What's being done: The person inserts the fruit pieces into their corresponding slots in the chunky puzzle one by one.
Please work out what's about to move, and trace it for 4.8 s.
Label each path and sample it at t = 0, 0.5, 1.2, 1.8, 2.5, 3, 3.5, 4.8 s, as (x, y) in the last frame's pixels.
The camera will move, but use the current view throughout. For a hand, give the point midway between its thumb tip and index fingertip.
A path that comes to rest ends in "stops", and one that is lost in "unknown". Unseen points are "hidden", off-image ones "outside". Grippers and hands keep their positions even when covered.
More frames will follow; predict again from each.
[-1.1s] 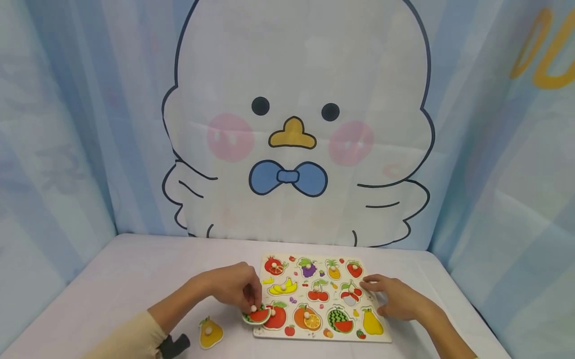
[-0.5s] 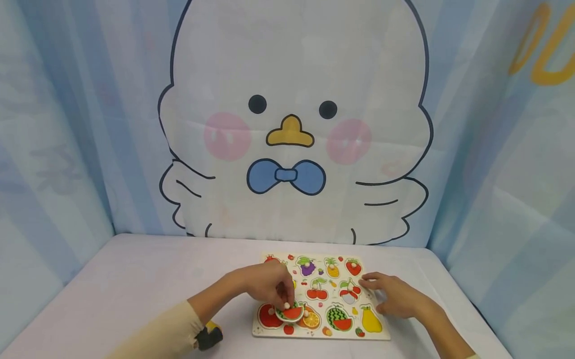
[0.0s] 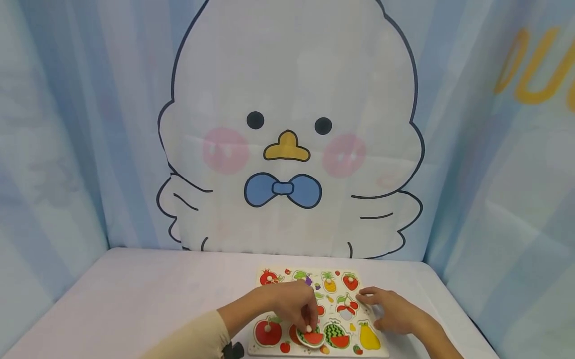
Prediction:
watermelon puzzle piece: (310, 336) (328, 338) (337, 338) stops
left hand: (312, 327) (328, 330) (337, 330) (338, 331) (326, 328) (292, 329) (241, 333) (206, 347)

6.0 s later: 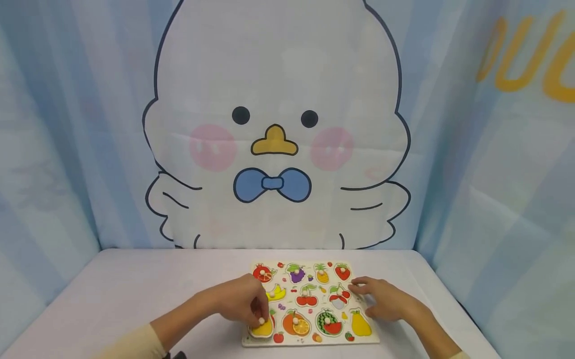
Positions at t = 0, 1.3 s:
yellow pear puzzle piece: (261, 326) (352, 326)
left hand: (267, 320) (354, 321)

